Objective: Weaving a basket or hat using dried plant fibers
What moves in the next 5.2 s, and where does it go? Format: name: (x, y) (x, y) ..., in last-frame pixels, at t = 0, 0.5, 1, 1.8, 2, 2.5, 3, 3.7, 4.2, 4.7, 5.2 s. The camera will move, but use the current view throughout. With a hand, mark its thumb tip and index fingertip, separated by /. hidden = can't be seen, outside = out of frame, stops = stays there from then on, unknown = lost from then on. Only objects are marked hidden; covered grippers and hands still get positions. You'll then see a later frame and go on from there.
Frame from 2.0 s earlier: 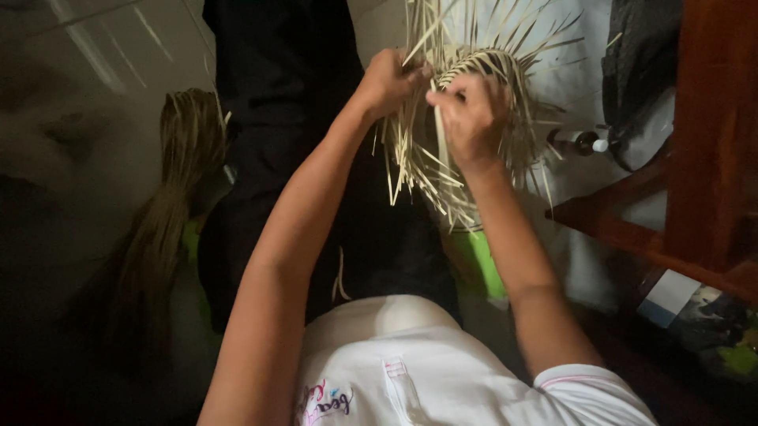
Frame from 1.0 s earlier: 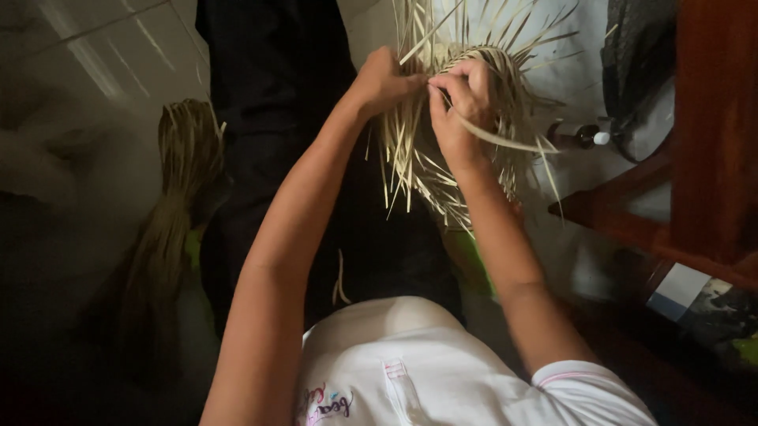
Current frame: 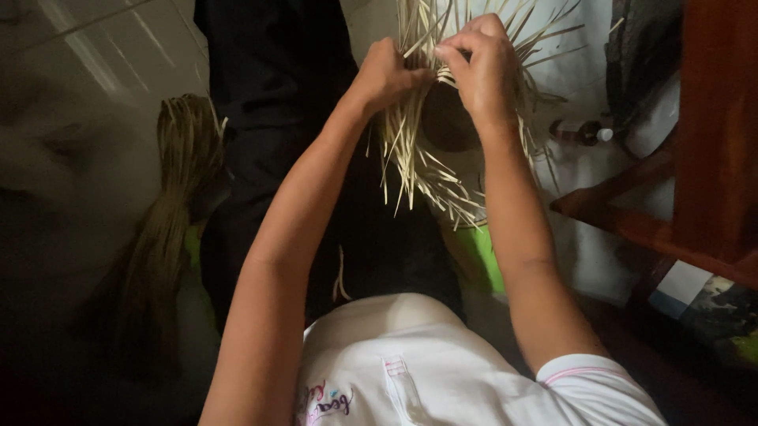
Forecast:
partly woven straw basket: (456, 118) (456, 119) (461, 119) (470, 124) (473, 122) (475, 123) (478, 123) (453, 114) (445, 111) stops
left hand: (425, 80)/(417, 77) (426, 79)/(416, 76) (428, 76)/(418, 71) (437, 88)/(423, 87) (435, 88)/(433, 90) (449, 80)/(426, 65) (443, 72)/(420, 56) (373, 89)/(362, 81) (366, 71)/(374, 67) (364, 74)/(365, 74) (368, 75)/(368, 76)
right hand: (440, 50)/(446, 52) (447, 46)/(460, 52) (455, 106)/(464, 87) (467, 7)/(466, 16) (460, 20)/(466, 37) (445, 78)/(449, 76) (442, 87)/(449, 83) (361, 119)/(361, 136) (380, 58)/(376, 48) (414, 47)/(421, 61) (377, 56)/(389, 58)

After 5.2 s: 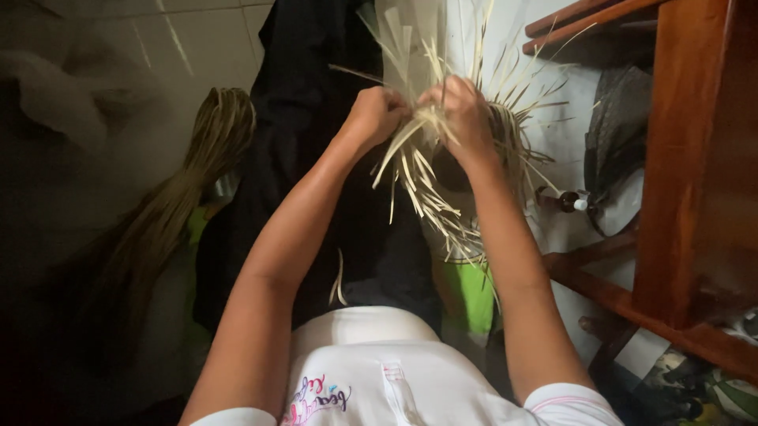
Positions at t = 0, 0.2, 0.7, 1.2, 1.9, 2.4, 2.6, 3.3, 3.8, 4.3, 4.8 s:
left hand: (403, 116)/(402, 117) (401, 118)/(400, 111) (401, 105)/(405, 103) (409, 110)/(407, 118) (403, 106)/(406, 112) (410, 119)/(413, 117) (408, 107)/(412, 110) (416, 112)/(421, 106) (422, 105)/(419, 111) (417, 113)/(422, 111) (425, 124)/(424, 119)
right hand: (416, 102)/(426, 106) (413, 107)/(422, 95) (413, 97)/(419, 102) (412, 99)/(420, 98) (412, 112)/(415, 112) (419, 84)/(419, 90) (426, 88)/(430, 87) (428, 93)/(431, 98) (426, 114)/(429, 115) (430, 109)/(438, 109) (432, 104)/(438, 104)

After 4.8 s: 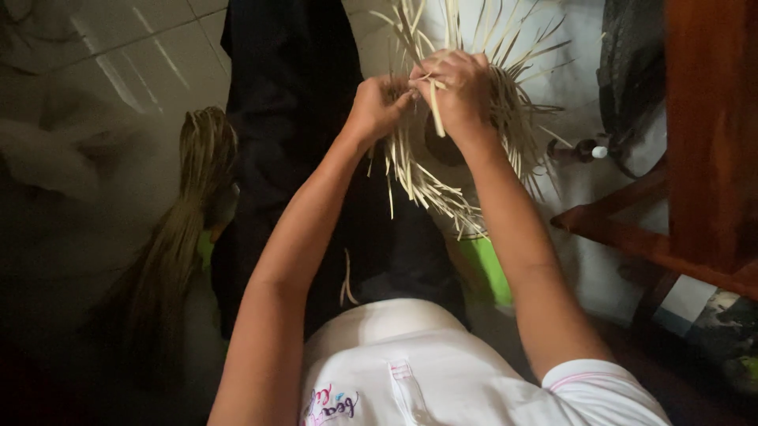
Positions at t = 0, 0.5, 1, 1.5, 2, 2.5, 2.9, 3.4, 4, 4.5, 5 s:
left hand: (410, 99)/(409, 93) (406, 98)/(410, 93) (417, 100)/(420, 95) (417, 99)/(421, 92) (424, 98)/(425, 92) (429, 108)/(420, 110) (422, 96)/(421, 94) (429, 102)/(419, 112) (435, 97)/(431, 103) (434, 107)/(424, 104) (439, 106)/(436, 96)
right hand: (413, 76)/(417, 76) (426, 77)/(434, 73) (420, 78)/(421, 88) (429, 91)/(437, 89) (435, 82)/(444, 82) (443, 66)/(443, 69) (440, 88)/(444, 85) (448, 85)/(447, 84) (443, 92)/(450, 96) (442, 95)/(452, 93) (443, 96)/(452, 88)

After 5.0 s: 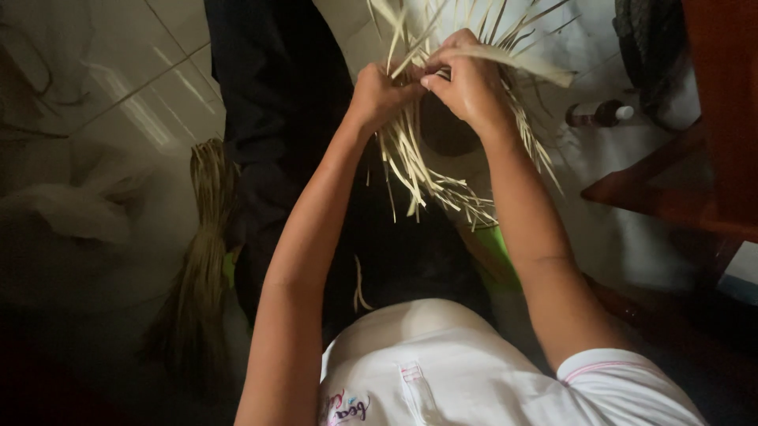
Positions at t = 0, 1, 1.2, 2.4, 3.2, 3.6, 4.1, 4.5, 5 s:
left hand: (423, 92)/(419, 81) (425, 88)/(415, 91) (425, 85)/(418, 86) (424, 88)/(423, 80) (426, 89)/(411, 50) (391, 65)/(393, 46) (370, 98)/(367, 92) (371, 94)/(372, 91) (369, 91)/(371, 89)
right hand: (427, 80)/(435, 70) (455, 90)/(457, 93) (450, 100)/(449, 88) (437, 78)/(434, 73) (434, 69)/(442, 74) (419, 92)/(411, 85) (358, 143)/(362, 139) (440, 111)/(440, 70) (435, 93)/(416, 89)

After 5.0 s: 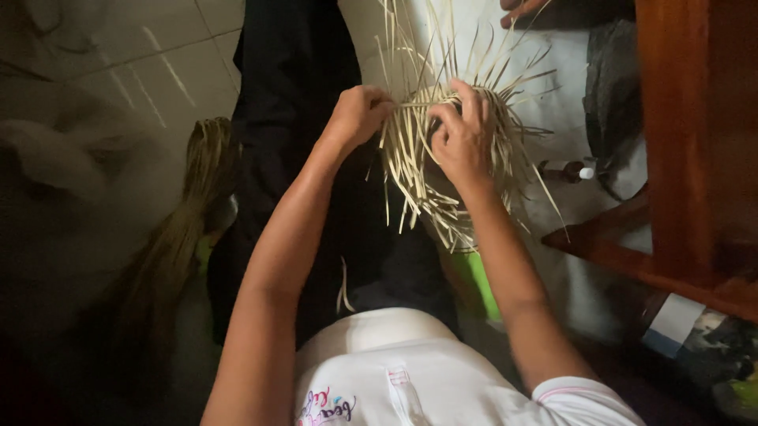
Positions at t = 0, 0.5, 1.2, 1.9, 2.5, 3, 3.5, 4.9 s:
right hand: (449, 125)/(434, 117) (436, 120)/(441, 123) (447, 104)/(445, 111) (436, 113)/(429, 97) (433, 74)/(442, 80) (400, 91)/(405, 85) (402, 91)/(405, 85) (401, 95)/(414, 88)

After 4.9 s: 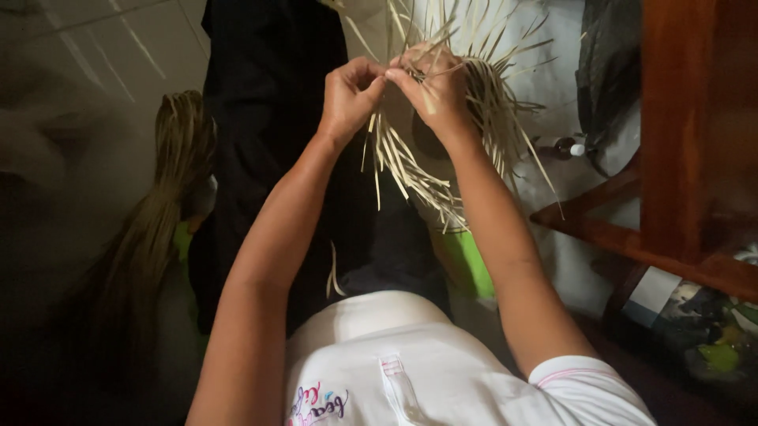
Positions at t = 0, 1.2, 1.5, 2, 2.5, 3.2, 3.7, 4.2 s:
left hand: (381, 80)/(383, 84) (392, 81)/(394, 78) (392, 84)/(392, 85) (396, 82)/(395, 88) (394, 88)/(394, 83) (401, 97)/(394, 89) (402, 81)/(399, 86) (402, 79)/(403, 84)
right hand: (389, 74)/(403, 66) (397, 82)/(398, 84) (401, 67)/(403, 63) (410, 60)/(408, 60) (405, 71)/(411, 67) (413, 32)/(418, 43) (409, 86)/(409, 91) (416, 84)/(412, 84)

